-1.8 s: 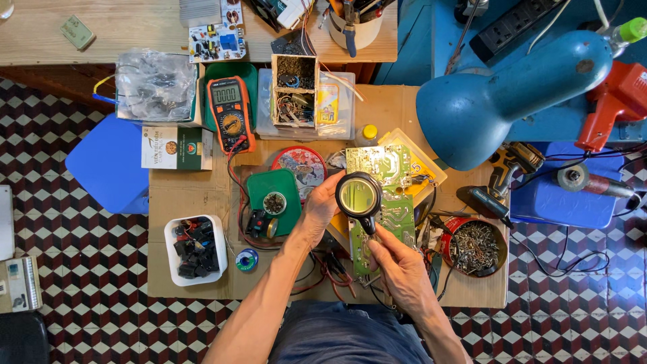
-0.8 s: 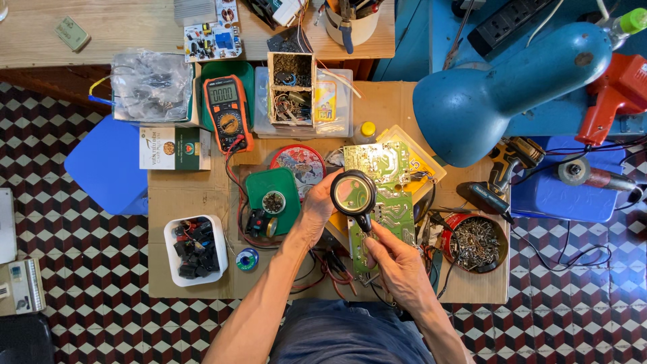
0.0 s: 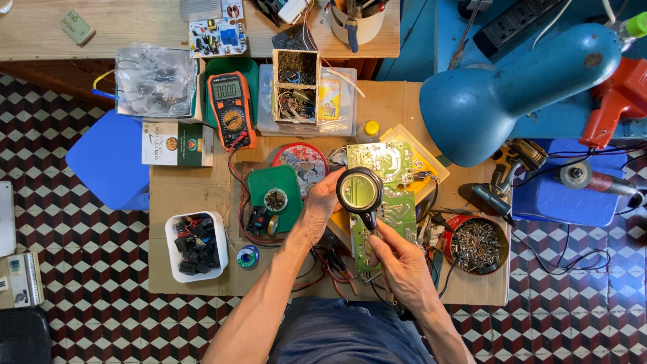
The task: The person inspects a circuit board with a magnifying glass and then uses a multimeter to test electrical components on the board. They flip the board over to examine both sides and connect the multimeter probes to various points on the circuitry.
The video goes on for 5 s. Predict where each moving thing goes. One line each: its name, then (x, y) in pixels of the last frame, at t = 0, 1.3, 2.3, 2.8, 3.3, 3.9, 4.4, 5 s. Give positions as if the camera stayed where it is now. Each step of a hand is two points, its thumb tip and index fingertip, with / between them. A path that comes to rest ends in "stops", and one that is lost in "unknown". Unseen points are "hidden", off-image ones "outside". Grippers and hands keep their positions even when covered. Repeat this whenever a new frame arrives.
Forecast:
black magnifying glass on a clip stand: (359, 191) (353, 193) (354, 193) (357, 193) (405, 203) (420, 204) (440, 204) (493, 189)
right hand: (375, 242)/(374, 219) (375, 244)/(373, 221) (375, 244)/(374, 221) (376, 244)/(375, 220) (422, 260)/(415, 240) (436, 261)/(428, 244) (447, 260)/(441, 243) (472, 242)/(465, 233)

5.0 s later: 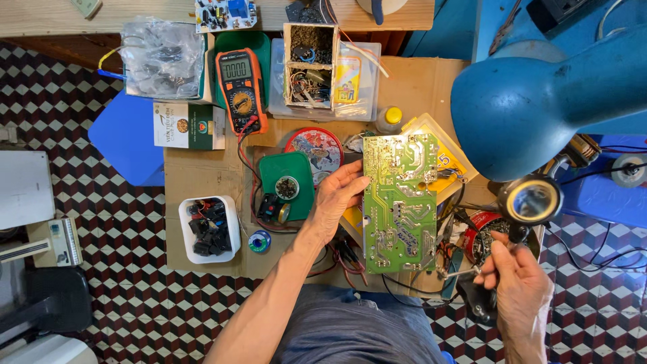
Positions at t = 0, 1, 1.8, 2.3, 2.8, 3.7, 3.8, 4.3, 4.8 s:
black magnifying glass on a clip stand: (532, 200) (567, 175) (632, 211) (632, 211) (632, 211) (632, 211) hidden hidden hidden
large green and white circuit board with heat sink: (399, 203) (400, 203) (405, 208) (411, 196) (453, 233) (490, 263) (489, 258) (486, 254) (493, 251)
left hand: (364, 179)/(368, 163) (365, 175)/(367, 160) (376, 190)/(376, 172) (387, 191)/(384, 171) (431, 198)/(439, 174) (473, 240)/(484, 241) (461, 230)/(470, 228) (455, 208)/(463, 191) (472, 216)/(476, 197)
right hand: (497, 247)/(490, 236) (507, 165)/(501, 164) (434, 236)/(471, 209) (374, 248)/(438, 203) (462, 275)/(461, 227) (540, 293)/(496, 272) (547, 287)/(505, 263) (544, 279)/(495, 258) (553, 279)/(507, 256)

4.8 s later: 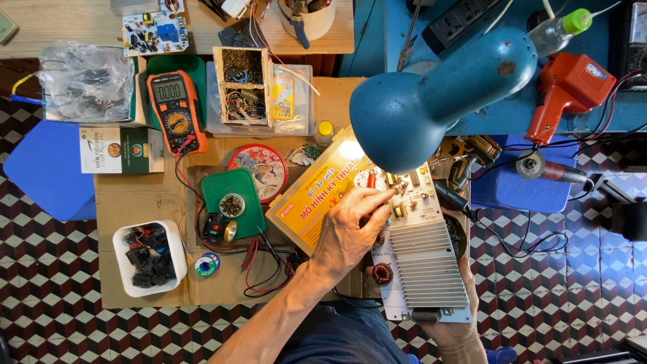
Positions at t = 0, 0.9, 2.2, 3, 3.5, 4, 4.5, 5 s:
large green and white circuit board with heat sink: (417, 241) (419, 238) (421, 239) (421, 240) (416, 255) (315, 240) (286, 210) (291, 212)
flat plastic box with yellow label: (321, 192) (321, 192) (321, 192) (321, 192) (321, 192) (321, 192) (277, 186) (296, 220)
left hand: (387, 209)/(390, 192) (395, 216)/(397, 196) (396, 219)/(399, 204) (395, 220)/(397, 200) (358, 193)/(353, 170) (266, 232)/(275, 214) (298, 239)/(293, 235) (293, 237)/(280, 229)
right hand: (465, 258)/(428, 243) (469, 258)/(429, 240) (469, 258)/(426, 239) (471, 262)/(429, 243) (470, 263)/(428, 252) (449, 205)/(397, 219) (372, 147)/(374, 145) (371, 153)/(375, 138)

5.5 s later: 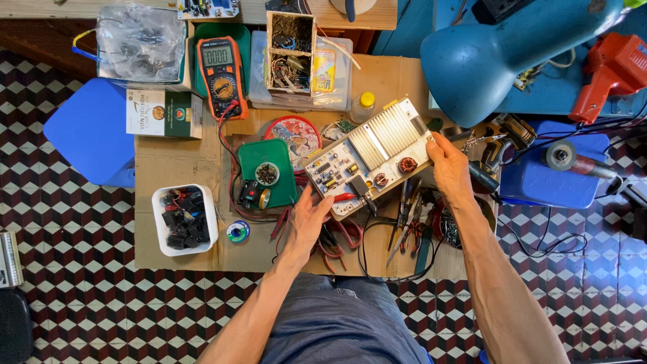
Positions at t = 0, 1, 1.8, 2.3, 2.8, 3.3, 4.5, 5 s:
large green and white circuit board with heat sink: (370, 159) (373, 158) (373, 154) (377, 153) (388, 168) stops
flat plastic box with yellow label: (372, 170) (374, 166) (373, 164) (377, 165) (395, 196) stops
soldering iron with black power cord: (396, 280) (396, 280) (396, 280) (396, 280) (396, 280) (411, 283) outside (559, 140)
left hand: (332, 198)/(325, 179) (319, 172)/(318, 154) (320, 159)/(332, 158) (326, 161)/(339, 158) (329, 223)/(329, 216) (373, 263)/(364, 250) (550, 189)/(551, 176) (559, 174)/(550, 163)
right hand: (431, 144)/(429, 133) (426, 176)/(433, 164) (425, 176)/(425, 160) (432, 176)/(430, 162) (424, 246)/(424, 234) (419, 217)/(421, 207) outside outside

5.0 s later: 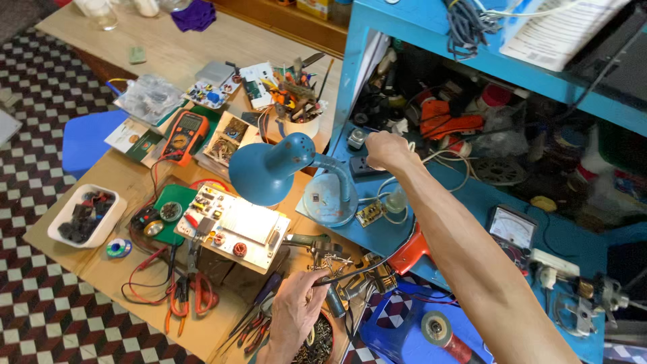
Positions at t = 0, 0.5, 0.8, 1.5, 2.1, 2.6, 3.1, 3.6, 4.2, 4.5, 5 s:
soldering iron with black power cord: (359, 271) (368, 253) (370, 252) (348, 269) (343, 264) (276, 254) stops
left hand: (327, 286)/(324, 272) (323, 273)/(321, 263) (323, 277)/(321, 265) (293, 305)/(288, 291) (287, 342)/(274, 320) outside/(192, 360) outside (121, 322)/(139, 305) (128, 266)/(148, 247) (123, 236)/(137, 232) (131, 262)/(133, 264)
right hand: (381, 163)/(376, 159) (381, 164)/(382, 171) (381, 163)/(383, 171) (375, 168)/(383, 174) (379, 166)/(391, 167) (284, 341)/(295, 318) outside (229, 345)/(245, 334) (306, 332)/(315, 332) (275, 325)/(293, 325) (181, 302)/(201, 298)

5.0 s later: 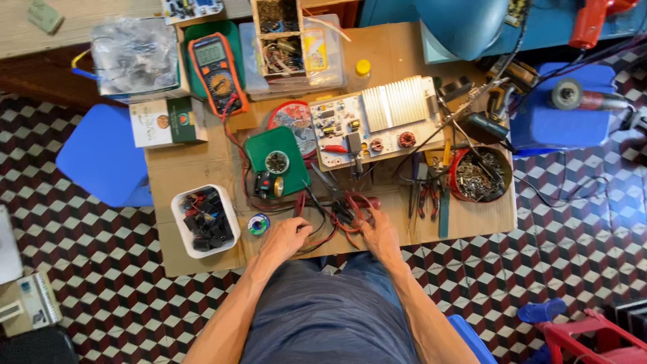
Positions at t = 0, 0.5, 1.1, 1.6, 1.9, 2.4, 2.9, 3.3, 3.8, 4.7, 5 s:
red and black multimeter probe leads: (313, 224) (313, 224) (313, 224) (313, 224) (313, 224) (310, 226) (302, 223) (288, 205) (272, 186) (164, 205) (260, 242)
left hand: (310, 226)/(305, 227) (305, 233)/(301, 224) (214, 132)/(210, 128) (219, 93)/(208, 85) (210, 99)/(200, 102) (239, 164)/(239, 163) (247, 195)/(253, 201) (218, 165)/(235, 164) (305, 259)/(314, 260) (117, 209)/(136, 192) (164, 274)/(202, 273)
right hand: (362, 222)/(369, 209) (374, 217)/(382, 207) (360, 226)/(369, 213) (361, 230)/(369, 222) (359, 228)/(368, 220) (346, 220)/(352, 209) (299, 222)/(299, 202) (291, 237)/(286, 232) (228, 182)/(232, 197) (297, 242)/(298, 261) (238, 179)/(205, 200)

